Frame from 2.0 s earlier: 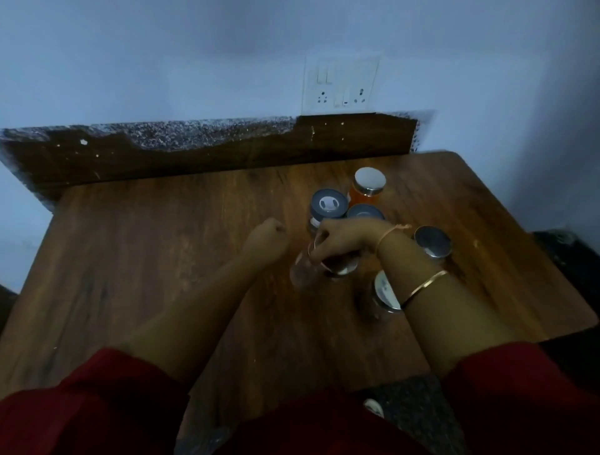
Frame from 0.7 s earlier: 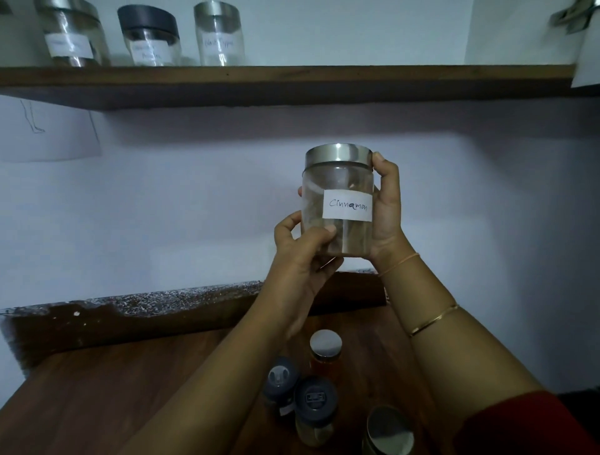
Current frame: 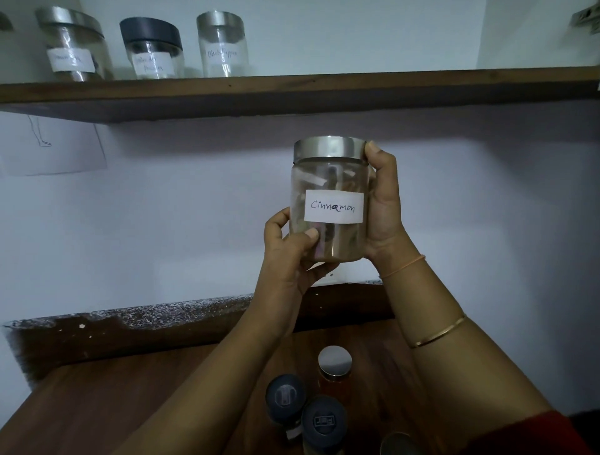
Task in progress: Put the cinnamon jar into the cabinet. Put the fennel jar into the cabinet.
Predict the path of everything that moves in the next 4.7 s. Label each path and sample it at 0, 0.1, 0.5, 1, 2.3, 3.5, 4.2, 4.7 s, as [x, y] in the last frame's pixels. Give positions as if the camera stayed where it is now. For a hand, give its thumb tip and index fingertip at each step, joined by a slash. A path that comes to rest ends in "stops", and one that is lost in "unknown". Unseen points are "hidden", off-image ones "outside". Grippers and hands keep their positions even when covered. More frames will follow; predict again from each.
cinnamon jar with steel lid: [329, 199] [323, 196] [289, 88] [294, 17] [276, 49] hidden hidden [285, 43]
fennel jar with steel lid: [398, 447] [398, 447] [398, 447] [398, 447] [398, 447] [398, 447] outside [354, 280]
left hand: [314, 231]/[306, 207] [307, 228]/[300, 203] [283, 121]/[260, 98] [253, 93]/[248, 82] [254, 95]/[250, 80] [381, 447]/[374, 434] [370, 394]/[365, 374] [307, 256]/[311, 254]
right hand: [365, 147]/[316, 153] [367, 133]/[313, 151] [289, 88]/[288, 80] [275, 4]/[300, 2] [290, 68]/[306, 57] [382, 451]/[398, 429] [376, 443]/[392, 414] [358, 258]/[356, 233]

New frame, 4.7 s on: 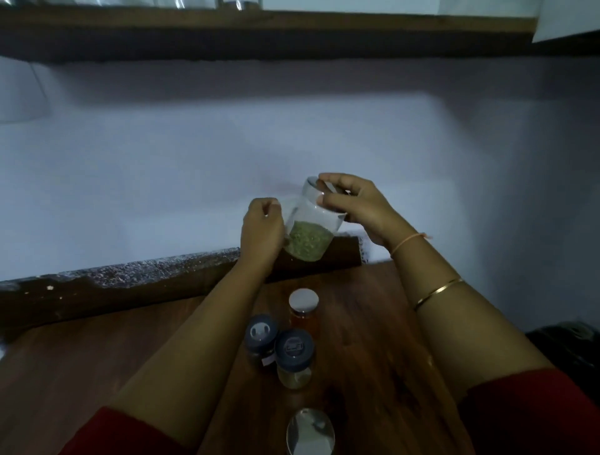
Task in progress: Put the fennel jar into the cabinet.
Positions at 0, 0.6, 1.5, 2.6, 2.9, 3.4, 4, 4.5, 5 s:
fennel jar with steel lid: [315, 220] [295, 114] [371, 49] [361, 46] outside outside outside outside outside
left hand: [273, 199]/[277, 198] [249, 126]/[276, 128] [364, 106]/[308, 95] [326, 93]/[298, 85] [300, 30]/[280, 31] [300, 12]/outside [284, 35]/[279, 18] [283, 35]/[279, 17] [275, 54]/[279, 7]
right hand: [318, 198]/[317, 177] [317, 79]/[297, 63] [357, 0]/[350, 0] outside outside outside outside outside [308, 6]/[318, 13]

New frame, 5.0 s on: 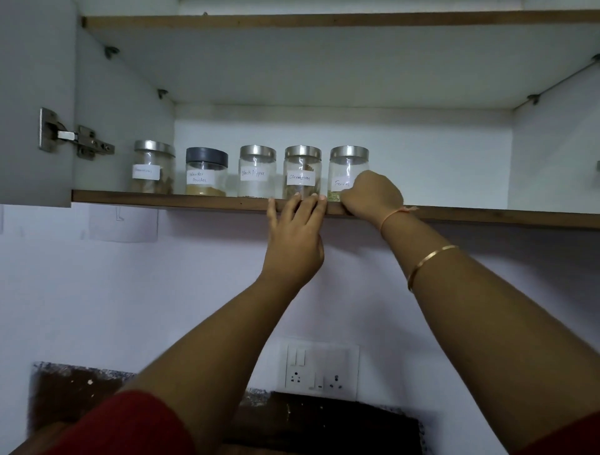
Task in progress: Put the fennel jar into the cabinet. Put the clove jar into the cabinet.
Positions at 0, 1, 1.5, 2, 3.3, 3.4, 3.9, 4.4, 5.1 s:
clove jar with steel lid: hidden outside outside outside [343, 234] [347, 234] [358, 223] [363, 211] [357, 179]
left hand: [310, 228]/[320, 194] outside outside outside [310, 235]/[354, 257] [318, 236]/[360, 257] [337, 235]/[374, 256] [336, 228]/[363, 229] [333, 199]/[364, 201]
right hand: [349, 191]/[356, 198] outside outside outside [339, 153]/[331, 172] [340, 151]/[337, 174] [335, 143]/[359, 170] [350, 134]/[371, 163] [344, 152]/[363, 139]

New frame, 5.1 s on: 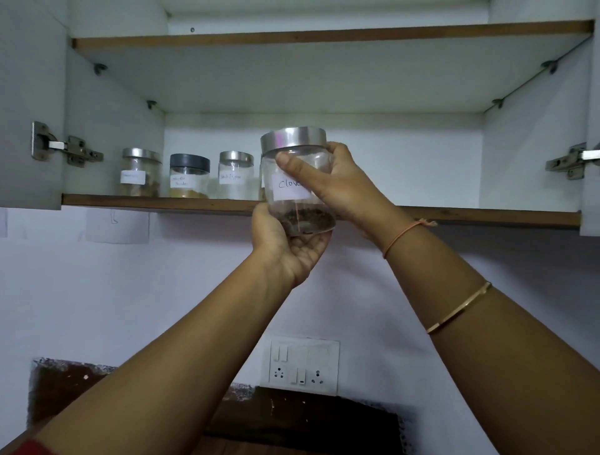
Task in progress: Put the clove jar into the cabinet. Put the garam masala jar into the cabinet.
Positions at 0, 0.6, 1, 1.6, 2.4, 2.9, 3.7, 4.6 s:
clove jar with steel lid: [298, 182] [352, 155] [361, 171] [363, 178] stops
garam masala jar with grey lid: hidden hidden hidden hidden hidden hidden outside [249, 421]
left hand: [284, 201]/[314, 202] [323, 192]/[319, 176] [327, 210]/[323, 208] [328, 208]/[317, 209] [327, 236]/[320, 201] [288, 380]/[278, 342] outside [225, 392]/[242, 405]
right hand: [281, 159]/[308, 146] [336, 145]/[361, 137] [346, 162]/[374, 154] [350, 173]/[368, 166] [362, 202]/[354, 207] [317, 355]/[310, 338] outside [250, 391]/[260, 361]

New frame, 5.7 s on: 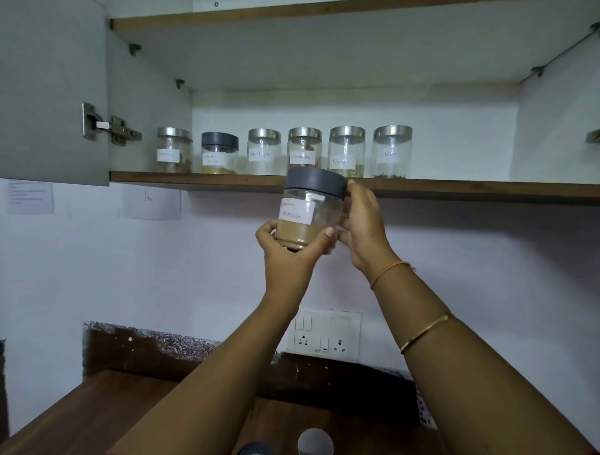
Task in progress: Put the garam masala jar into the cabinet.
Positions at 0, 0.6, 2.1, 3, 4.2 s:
garam masala jar with grey lid: [310, 209] [331, 207] [361, 203] [380, 202] [456, 141]
left hand: [330, 231]/[285, 218] [347, 235]/[304, 201] [364, 225]/[336, 205] [385, 226]/[352, 201] [414, 191]/[406, 176]
right hand: [347, 185]/[338, 186] [354, 159]/[322, 178] [381, 156]/[360, 175] [409, 144]/[375, 168] [440, 131]/[465, 120]

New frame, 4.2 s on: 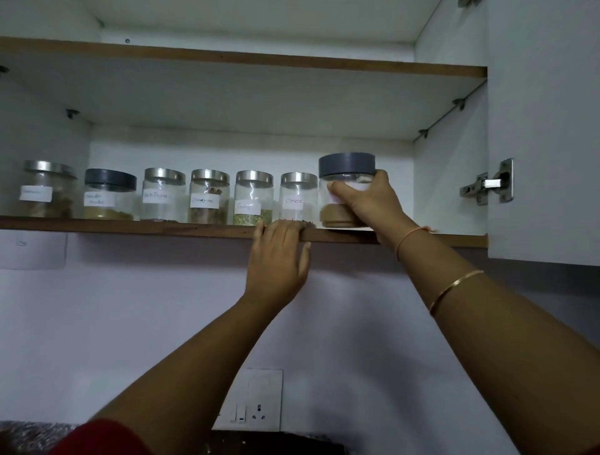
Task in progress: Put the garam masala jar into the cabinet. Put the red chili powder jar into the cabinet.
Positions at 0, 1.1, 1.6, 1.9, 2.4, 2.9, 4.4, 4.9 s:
garam masala jar with grey lid: [346, 190] [345, 202] [340, 202] stops
red chili powder jar: outside outside outside outside outside outside [275, 334] [317, 318]
left hand: [309, 240]/[303, 224] [301, 235]/[296, 229] [294, 272]/[294, 235] [225, 356]/[236, 321] outside outside [269, 337]/[280, 316] [348, 349]/[296, 286]
right hand: [329, 181]/[356, 171] [331, 214]/[367, 197] [312, 228]/[314, 223] [257, 304]/[258, 293] outside outside [312, 287]/[306, 269] [370, 275]/[334, 277]

